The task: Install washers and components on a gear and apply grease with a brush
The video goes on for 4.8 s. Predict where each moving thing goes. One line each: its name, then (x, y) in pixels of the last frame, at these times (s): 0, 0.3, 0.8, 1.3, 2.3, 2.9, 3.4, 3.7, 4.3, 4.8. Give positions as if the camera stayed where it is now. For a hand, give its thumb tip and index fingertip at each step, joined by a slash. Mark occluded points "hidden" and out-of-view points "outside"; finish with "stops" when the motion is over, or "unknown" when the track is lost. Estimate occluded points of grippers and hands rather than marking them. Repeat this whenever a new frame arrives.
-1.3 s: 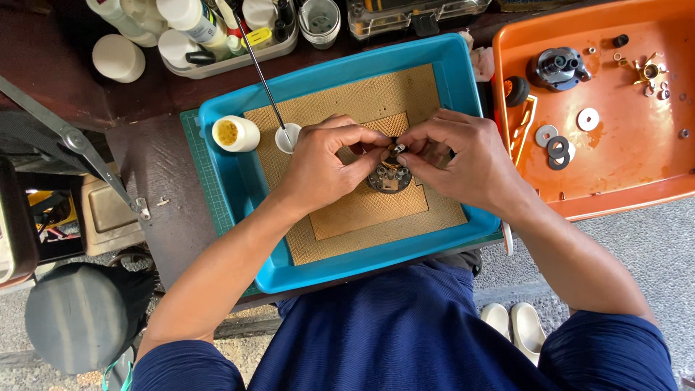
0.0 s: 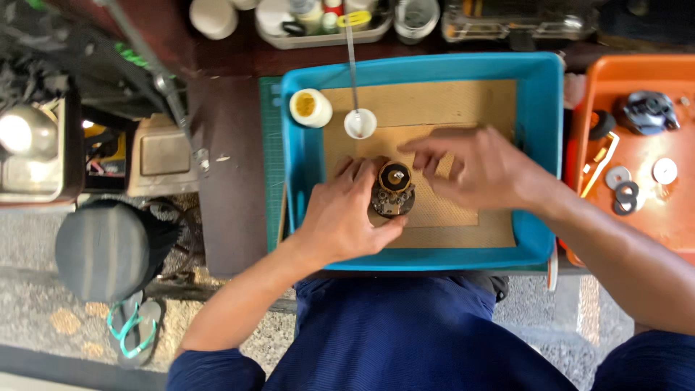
thin black paintbrush: (353, 71) (347, 64) (313, 65) (421, 101) (519, 188) (525, 166) (510, 151) (523, 170) (669, 255) outside
reel side plate with brass gear: (393, 190) (387, 192) (384, 191) (382, 188) (422, 176) (421, 176) (422, 179) (424, 177) (442, 190) (442, 190)
left hand: (410, 219)/(383, 169) (396, 223)/(371, 169) (385, 225)/(364, 174) (385, 218)/(366, 165) (430, 205)/(441, 140) (428, 205)/(441, 141) (431, 207)/(444, 141) (435, 211)/(444, 141) (540, 215)/(553, 127) (622, 180)/(630, 173)
right hand: (432, 179)/(406, 154) (342, 95)/(357, 106) (294, 96)/(295, 94) (395, 105)/(393, 112) (459, 175)/(456, 175) (475, 159)/(475, 160) (468, 152)/(460, 152) (476, 160)/(472, 163) (641, 223)/(633, 218) (662, 210)/(688, 203)

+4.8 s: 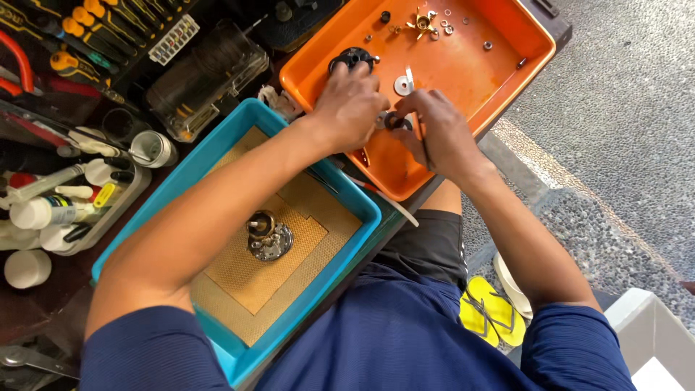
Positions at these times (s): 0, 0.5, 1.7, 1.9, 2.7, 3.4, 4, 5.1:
thin black paintbrush: (419, 119) (431, 113) (264, 220) (267, 221) (255, 232) (265, 230) (298, 208) (284, 210)
reel side plate with brass gear: (268, 237) (268, 237) (268, 237) (268, 237) (268, 237) (268, 237) (270, 237) (282, 233)
grey metal washer: (382, 119) (380, 123) (236, 230) (236, 231) (225, 236) (230, 235) (230, 238) (245, 236)
left hand: (374, 121)/(377, 111) (376, 128)/(372, 107) (221, 226)/(218, 219) (221, 228)/(222, 222) (214, 229)/(221, 222) (213, 229)/(218, 219) (245, 280)/(226, 214) (259, 273)/(238, 227)
right hand: (398, 126)/(402, 111) (401, 122)/(416, 109) (233, 238)/(233, 218) (237, 242)/(242, 221) (230, 232)/(224, 237) (242, 220)/(225, 215) (261, 214)/(259, 207) (255, 229)/(263, 229)

